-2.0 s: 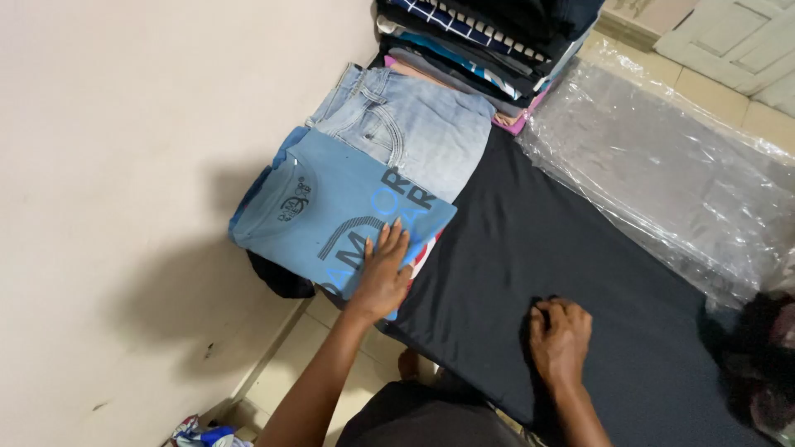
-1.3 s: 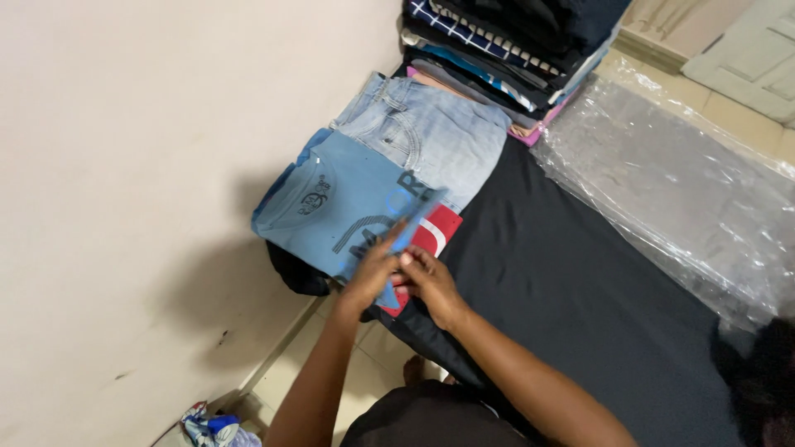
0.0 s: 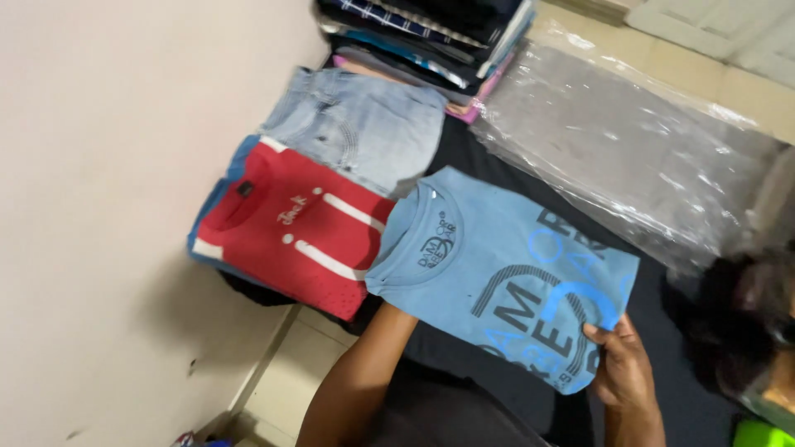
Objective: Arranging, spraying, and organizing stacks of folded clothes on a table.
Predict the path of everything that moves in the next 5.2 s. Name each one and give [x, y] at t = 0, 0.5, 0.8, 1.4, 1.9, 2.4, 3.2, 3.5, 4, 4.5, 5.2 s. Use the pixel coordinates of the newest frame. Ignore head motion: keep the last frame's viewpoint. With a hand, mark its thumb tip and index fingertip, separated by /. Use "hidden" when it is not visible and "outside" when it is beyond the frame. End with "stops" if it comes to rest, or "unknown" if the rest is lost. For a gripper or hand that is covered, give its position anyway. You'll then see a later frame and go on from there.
light blue printed T-shirt: [503, 276] [521, 299] [523, 303] [521, 317] [516, 316] [519, 304] [526, 305] stops
left hand: [397, 230]/[441, 217] [438, 279]/[447, 260] [438, 303]/[434, 255] [485, 223]/[475, 203] [481, 224]/[477, 214] [481, 211]/[476, 206] [509, 246]/[494, 209] [484, 283]/[481, 243] [421, 331]/[439, 308] [411, 327]/[428, 312] [509, 272]/[504, 238]
right hand: [588, 329]/[590, 294] [580, 383]/[620, 338] [591, 389]/[602, 354] [620, 376]/[632, 366] [620, 290]/[640, 288] [624, 286]/[634, 292] [582, 298]/[619, 287] [596, 340]/[622, 321] [570, 411]/[579, 400] [591, 422]/[591, 423] [537, 309]/[561, 285]

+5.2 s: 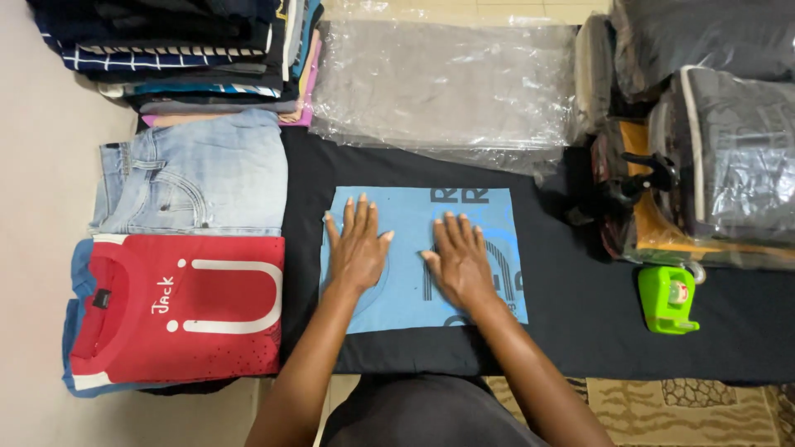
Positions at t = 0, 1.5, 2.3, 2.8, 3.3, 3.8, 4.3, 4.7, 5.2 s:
black spray bottle: [617, 194] [546, 218] [450, 239] [511, 250] [493, 301] [464, 330] [454, 321] [501, 330] [521, 256]
left hand: [390, 233]/[370, 205] [352, 192]/[335, 180] [342, 188]/[333, 190] [341, 189]/[331, 191] [340, 189]/[330, 191] [339, 192]/[329, 189] [336, 189]/[330, 190] stops
right hand: [428, 251]/[438, 218] [521, 173]/[536, 152] [413, 217]/[417, 197] [488, 229]/[497, 211] [476, 281]/[477, 272] [392, 308]/[391, 298] [428, 317]/[428, 299] [482, 315]/[487, 299] [508, 238]/[517, 217]

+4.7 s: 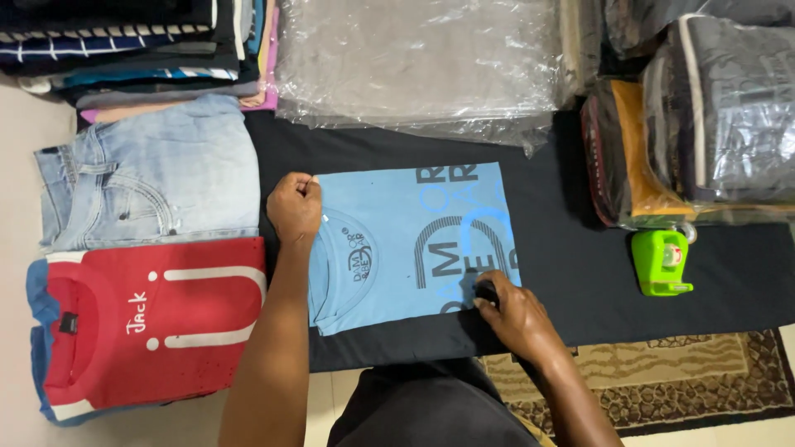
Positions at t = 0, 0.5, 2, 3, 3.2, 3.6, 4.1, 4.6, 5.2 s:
red Jack T-shirt: [157, 323] [157, 323] [157, 323] [157, 323] [157, 323] [157, 323] [155, 320] [152, 316] [220, 294]
black spray bottle: [497, 307] [519, 228] [616, 125] [588, 138] stops
left hand: [314, 178]/[309, 181] [312, 179]/[308, 181] [303, 173]/[301, 176] [351, 197]/[317, 172] [343, 204]/[309, 181] [286, 286]/[236, 249] [248, 299]/[216, 276] [170, 396]/[167, 392] [276, 293]/[262, 266]
right hand: [479, 299]/[482, 282] [501, 217]/[509, 194] [614, 119]/[686, 94] [427, 199]/[441, 163] [441, 191]/[456, 156] [408, 203]/[416, 174] [265, 297]/[265, 287] [214, 314]/[217, 292] [291, 292]/[283, 243]

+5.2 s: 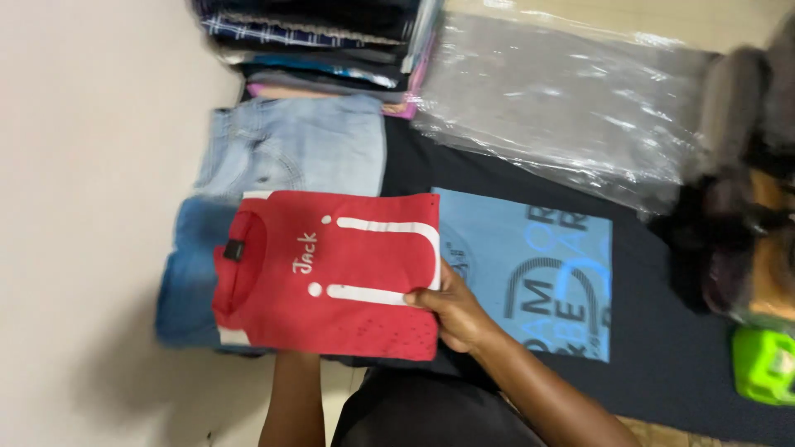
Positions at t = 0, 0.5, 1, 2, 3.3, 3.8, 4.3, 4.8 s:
red Jack T-shirt: [330, 276] [484, 284] [509, 292] stops
left hand: [371, 290]/[363, 261] [424, 274]/[443, 258] [434, 243]/[479, 244] [435, 257]/[424, 224] [520, 263]/[517, 225] [495, 270]/[495, 241] [434, 352]/[445, 309] [486, 320]/[481, 276]
right hand: [407, 298]/[407, 249] [578, 322]/[594, 272] [603, 324]/[624, 289] [630, 307]/[645, 283] [516, 272]/[539, 245] [591, 276]/[617, 253] [576, 321]/[599, 292] [570, 310]/[598, 274]

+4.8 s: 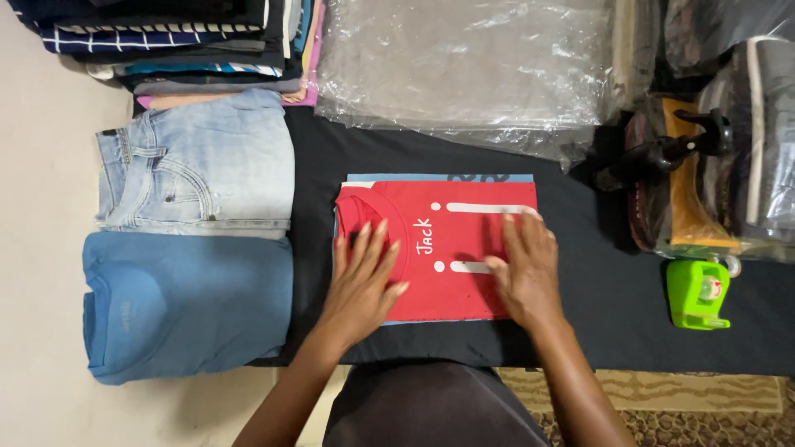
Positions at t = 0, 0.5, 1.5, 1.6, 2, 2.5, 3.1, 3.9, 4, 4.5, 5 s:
black spray bottle: [653, 159] [653, 159] [653, 159] [653, 159] [653, 159] [653, 159] [663, 138] [447, 208] [452, 211] [537, 226] [547, 262]
left hand: [406, 285]/[394, 242] [431, 225]/[409, 183] [437, 256]/[410, 213] [429, 266]/[404, 223] [404, 286]/[382, 245] [395, 286]/[376, 248] [383, 276]/[355, 246] [379, 279]/[351, 250] stops
right hand: [486, 258]/[510, 216] [468, 227]/[496, 190] [472, 245]/[498, 206] [489, 247]/[512, 208] [532, 267]/[553, 239] [643, 224]/[719, 206] [662, 128]/[685, 105] [427, 219]/[423, 196] [434, 221]/[434, 199] [521, 234]/[525, 215] [533, 270]/[531, 242]

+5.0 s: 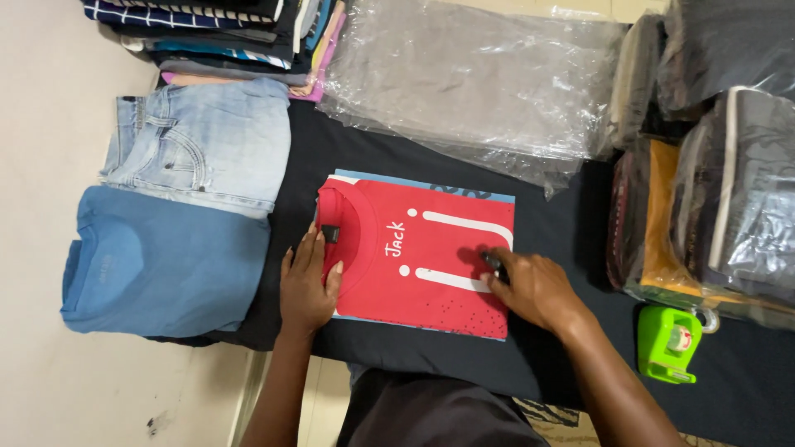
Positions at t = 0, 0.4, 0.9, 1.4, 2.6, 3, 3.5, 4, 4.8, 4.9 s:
black spray bottle: [506, 273] [482, 313] [400, 322] [364, 298] [622, 191] [638, 197] [621, 196] [621, 196] hidden hidden
left hand: [339, 266]/[319, 234] [333, 262]/[313, 233] [321, 260]/[313, 238] [312, 260]/[313, 245] [320, 201]/[322, 188] [362, 197]/[360, 180] [413, 236]/[408, 198] [369, 236]/[350, 193] [239, 289]/[234, 272] [233, 288]/[229, 268]
right hand: [487, 277]/[492, 252] [456, 311]/[462, 288] [372, 325]/[384, 304] [332, 303]/[336, 279] [618, 149]/[636, 145] [630, 162]/[695, 155] [435, 232]/[463, 201] [473, 222]/[502, 201] [287, 266]/[290, 255] [271, 270]/[274, 274]

